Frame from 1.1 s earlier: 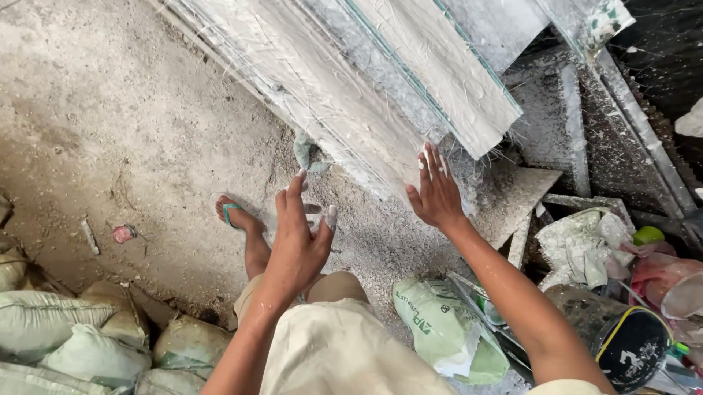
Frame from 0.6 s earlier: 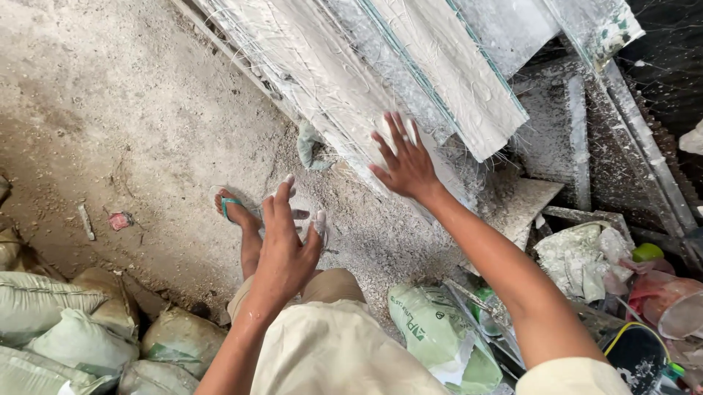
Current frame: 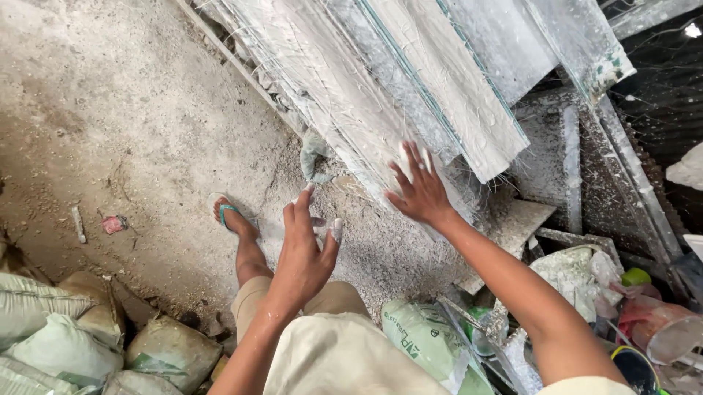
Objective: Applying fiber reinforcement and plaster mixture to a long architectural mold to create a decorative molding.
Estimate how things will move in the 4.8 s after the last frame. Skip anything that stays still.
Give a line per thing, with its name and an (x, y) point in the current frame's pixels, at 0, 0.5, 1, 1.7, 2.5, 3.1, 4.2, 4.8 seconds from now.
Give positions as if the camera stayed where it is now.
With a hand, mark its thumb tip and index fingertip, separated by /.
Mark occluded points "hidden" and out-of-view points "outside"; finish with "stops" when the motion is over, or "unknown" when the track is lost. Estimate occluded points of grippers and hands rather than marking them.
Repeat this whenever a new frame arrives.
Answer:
left hand: (334, 229)/(308, 187) (290, 192)/(259, 153) (133, 34)/outside outside outside outside outside outside
right hand: (385, 194)/(392, 160) (301, 89)/(302, 37) outside outside outside outside outside outside

